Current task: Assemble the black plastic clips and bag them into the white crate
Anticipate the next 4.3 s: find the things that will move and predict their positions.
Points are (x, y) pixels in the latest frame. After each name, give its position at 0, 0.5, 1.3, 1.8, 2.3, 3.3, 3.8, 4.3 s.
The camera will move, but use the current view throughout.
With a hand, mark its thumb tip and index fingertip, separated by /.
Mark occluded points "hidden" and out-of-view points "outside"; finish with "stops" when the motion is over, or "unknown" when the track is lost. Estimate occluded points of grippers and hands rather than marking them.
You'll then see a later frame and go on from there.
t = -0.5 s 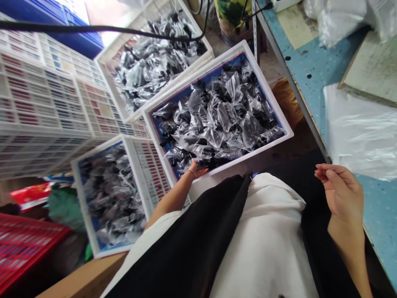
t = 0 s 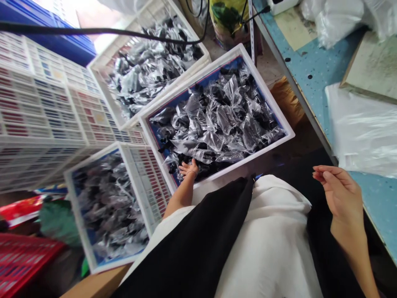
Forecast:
right hand: (323, 171)/(323, 168) (317, 173)/(317, 170) (298, 170)/(297, 168) (302, 174)/(303, 173) (290, 169)/(291, 169) (289, 166)/(291, 167) (286, 162)/(287, 166) (289, 166)/(290, 167)

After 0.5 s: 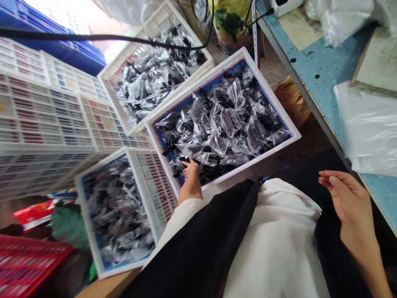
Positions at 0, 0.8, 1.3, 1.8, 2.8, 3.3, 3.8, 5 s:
right hand: (327, 175)/(327, 172) (306, 172)/(305, 170) (311, 176)/(311, 175) (297, 171)/(298, 170) (297, 168)/(297, 169) (293, 164)/(294, 168) (297, 168)/(297, 169) (331, 193)/(331, 191)

